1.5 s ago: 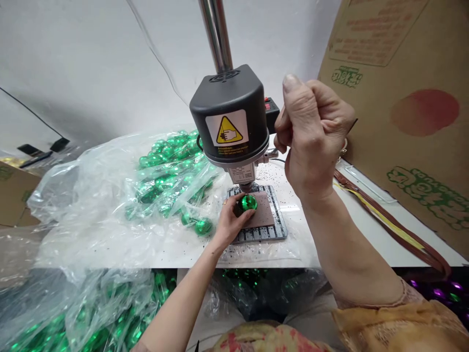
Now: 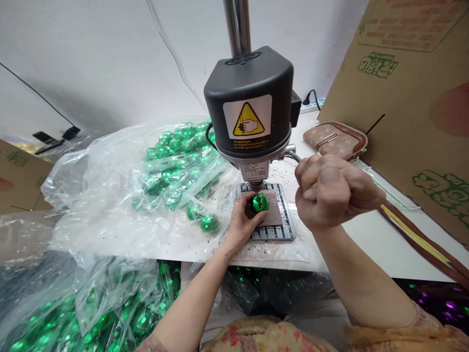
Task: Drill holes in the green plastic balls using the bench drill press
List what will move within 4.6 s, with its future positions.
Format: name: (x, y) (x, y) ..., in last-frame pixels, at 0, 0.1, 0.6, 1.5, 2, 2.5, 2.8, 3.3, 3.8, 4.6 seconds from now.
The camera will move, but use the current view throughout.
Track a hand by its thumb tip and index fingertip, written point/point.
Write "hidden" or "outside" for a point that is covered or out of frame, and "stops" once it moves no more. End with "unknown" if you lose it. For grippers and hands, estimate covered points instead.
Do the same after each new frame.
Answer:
shiny green plastic ball: (260, 203) (261, 204) (260, 203) (278, 306) hidden hidden hidden hidden hidden hidden
shiny green plastic ball: hidden hidden hidden hidden hidden (209, 176) (217, 190) (237, 194) (244, 197) (257, 200)
left hand: (265, 210)/(257, 194) (266, 210)/(257, 194) (266, 210)/(257, 195) (271, 325)/(289, 329) (240, 234)/(248, 240) (205, 192)/(210, 186) (225, 196)/(221, 181) (232, 187)/(235, 183) (242, 194)/(241, 185) (260, 208)/(254, 189)
right hand: (318, 171)/(336, 201) (317, 175)/(334, 203) (311, 174)/(330, 204) (337, 88)/(332, 150) (333, 99)/(330, 155) (337, 103)/(327, 161) (338, 108)/(325, 166) (339, 108)/(327, 164) (337, 110)/(322, 164) (338, 109)/(323, 165)

